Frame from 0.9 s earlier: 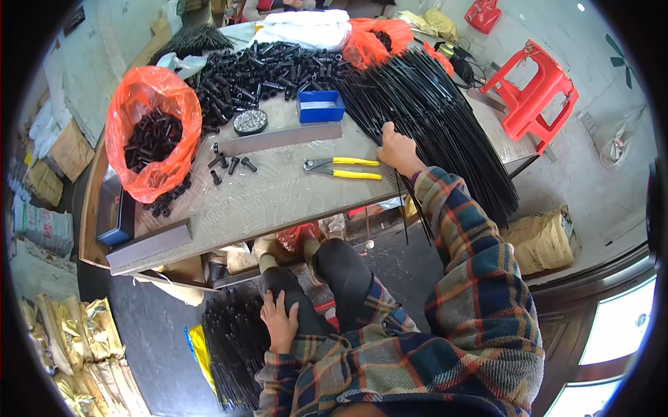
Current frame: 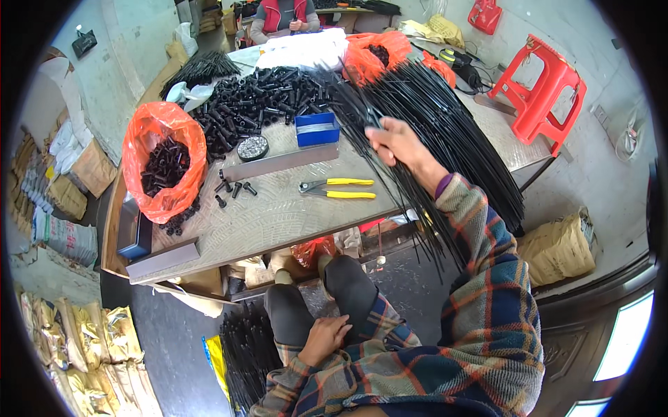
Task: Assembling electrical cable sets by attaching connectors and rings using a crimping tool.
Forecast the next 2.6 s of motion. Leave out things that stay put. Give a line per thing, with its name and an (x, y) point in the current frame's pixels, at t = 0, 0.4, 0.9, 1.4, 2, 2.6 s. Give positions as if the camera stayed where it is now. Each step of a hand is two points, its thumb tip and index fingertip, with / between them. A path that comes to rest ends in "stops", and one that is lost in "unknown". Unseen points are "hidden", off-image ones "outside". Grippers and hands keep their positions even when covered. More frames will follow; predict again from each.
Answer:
bundle of thin black rods: (380, 136) (392, 52) (364, 56) (343, 101) (287, 164) (292, 167)
left hand: (349, 327)/(348, 317) (346, 326)/(345, 317) (351, 324)/(349, 314) (347, 159)/(332, 138) (277, 138)/(289, 143) (272, 139)/(290, 139)
right hand: (368, 127)/(380, 136) (378, 19)/(382, 17) (343, 43)/(348, 51) (327, 84)/(331, 77) (296, 171)/(288, 179) (295, 170)/(290, 171)

